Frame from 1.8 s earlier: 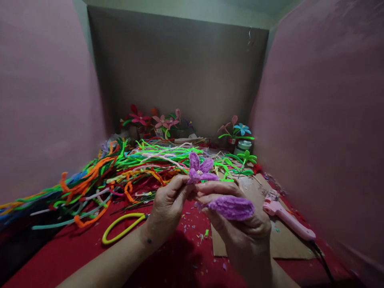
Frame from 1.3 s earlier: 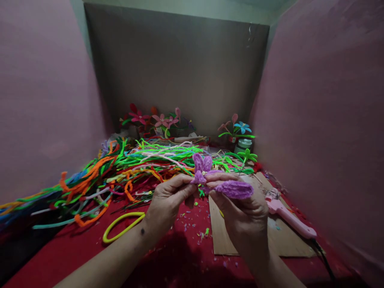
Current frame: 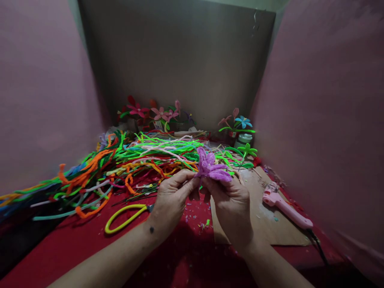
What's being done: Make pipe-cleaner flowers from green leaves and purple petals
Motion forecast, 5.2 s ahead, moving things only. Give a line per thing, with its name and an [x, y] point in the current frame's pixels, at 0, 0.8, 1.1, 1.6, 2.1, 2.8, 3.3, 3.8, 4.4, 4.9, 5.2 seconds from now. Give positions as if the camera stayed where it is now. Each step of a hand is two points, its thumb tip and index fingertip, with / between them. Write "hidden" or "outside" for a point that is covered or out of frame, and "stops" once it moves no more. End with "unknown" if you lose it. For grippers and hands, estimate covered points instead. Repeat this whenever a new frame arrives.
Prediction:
purple pipe-cleaner flower: [206, 166] [206, 165] [205, 163] [206, 164] [206, 164] [209, 163] [209, 163] [209, 164] [214, 156] [208, 156] [201, 163]
purple pipe-cleaner petal: [220, 176] [217, 170] [215, 163] hidden hidden hidden hidden hidden hidden hidden hidden
left hand: [201, 178]/[206, 183] [204, 183]/[204, 193] [204, 179]/[204, 190] [205, 183]/[205, 186] [204, 185]/[203, 189] [207, 186]/[210, 190] [200, 179]/[193, 177] [205, 167]/[209, 169] [201, 163]/[194, 153] [203, 171]/[199, 165] [197, 175]/[191, 166]
right hand: [206, 179]/[203, 190] [203, 178]/[205, 178] [203, 177]/[202, 176] [202, 176]/[204, 183] [201, 174]/[204, 180] [202, 176]/[203, 178] [202, 174]/[203, 180] [195, 175]/[199, 189] [208, 169]/[209, 177] [202, 168]/[201, 173] [195, 173]/[197, 182]

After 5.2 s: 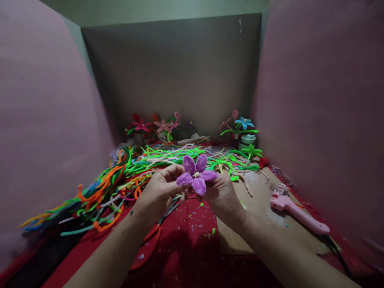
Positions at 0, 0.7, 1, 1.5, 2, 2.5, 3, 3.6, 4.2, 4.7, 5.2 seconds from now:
purple pipe-cleaner flower: [196, 174] [193, 178] [192, 178] [189, 173] [190, 172] [190, 168] [188, 167] [181, 180] [187, 183] [177, 176] [177, 176]
left hand: [193, 187]/[188, 179] [193, 191]/[188, 181] [190, 188]/[184, 178] [188, 185]/[186, 188] [190, 186]/[187, 183] [191, 183]/[191, 181] [189, 181]/[187, 178] [183, 191]/[184, 184] [187, 195]/[186, 197] [179, 185]/[182, 179] [180, 187]/[178, 194]
right hand: [191, 185]/[192, 195] [195, 188]/[197, 204] [194, 187]/[197, 204] [190, 186]/[185, 196] [189, 189]/[179, 191] [189, 185]/[185, 194] [188, 181]/[186, 180] [183, 189]/[196, 185] [180, 195]/[188, 191] [201, 187]/[197, 173] [187, 197]/[178, 194]

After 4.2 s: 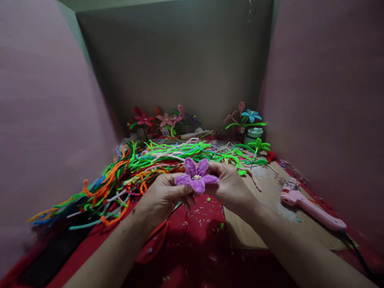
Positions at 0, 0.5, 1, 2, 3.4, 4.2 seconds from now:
purple pipe-cleaner flower: [196, 177] [186, 170] [186, 170] [185, 171] [185, 173] [196, 187]
left hand: [196, 190]/[195, 192] [188, 179]/[191, 173] [189, 181]/[186, 188] [190, 181]/[183, 192] [193, 189]/[189, 189] [195, 192]/[185, 204]
right hand: [190, 190]/[198, 185] [214, 181]/[210, 165] [198, 192]/[188, 189] [197, 188]/[190, 192] [179, 202]/[171, 187] [206, 169]/[185, 164]

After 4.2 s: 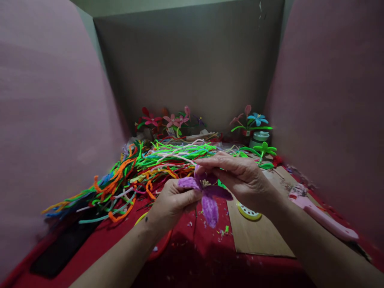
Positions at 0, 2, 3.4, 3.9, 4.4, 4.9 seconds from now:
purple pipe-cleaner flower: [205, 187] hidden [197, 176] [185, 164] stops
yellow and white thread spool: [249, 210] [249, 210] [249, 210] [249, 210] [251, 209] [211, 185]
right hand: [216, 169]/[196, 164] [214, 158]/[203, 155] [215, 176]/[201, 165] [240, 175]/[236, 177] [247, 211]/[240, 190] [216, 186]/[212, 166]

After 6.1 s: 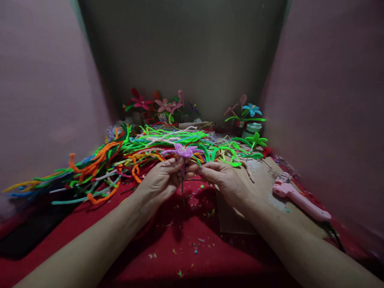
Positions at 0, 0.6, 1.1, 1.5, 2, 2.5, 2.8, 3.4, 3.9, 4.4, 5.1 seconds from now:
purple pipe-cleaner flower: [184, 152] [188, 155] [192, 157] [195, 158] [195, 158] [199, 159] [197, 161] [203, 159] [202, 159] [195, 156] [198, 159]
yellow and white thread spool: [207, 176] hidden hidden hidden [200, 184] [199, 185] [198, 186] [201, 185] [201, 185] [199, 182] [201, 181]
left hand: [184, 163]/[187, 160] [191, 163]/[194, 169] [194, 163]/[193, 173] [196, 166]/[194, 171] [196, 169]/[195, 174] [197, 165]/[194, 179] [192, 168]/[190, 176] [199, 175]/[195, 163] [194, 176]/[197, 174] [194, 166]/[194, 165] [194, 170]/[195, 171]
right hand: [199, 168]/[196, 174] [196, 168]/[191, 176] [194, 165]/[193, 177] [196, 163]/[192, 170] [195, 165]/[194, 177] [199, 166]/[197, 175] [194, 169]/[192, 173] [199, 164]/[197, 163] [199, 166]/[195, 164] [196, 167]/[191, 172] [197, 167]/[195, 166]

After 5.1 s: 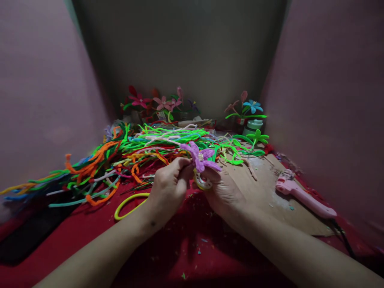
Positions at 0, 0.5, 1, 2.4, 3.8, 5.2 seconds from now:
left hand: [195, 169]/[197, 170] [194, 167]/[191, 178] [198, 170]/[196, 175] [203, 169]/[203, 176] [198, 166]/[197, 179] [197, 166]/[190, 181]
right hand: [199, 166]/[196, 164] [197, 167]/[194, 168] [200, 165]/[198, 169] [205, 161]/[199, 167] [201, 164]/[200, 163] [200, 164]/[197, 163]

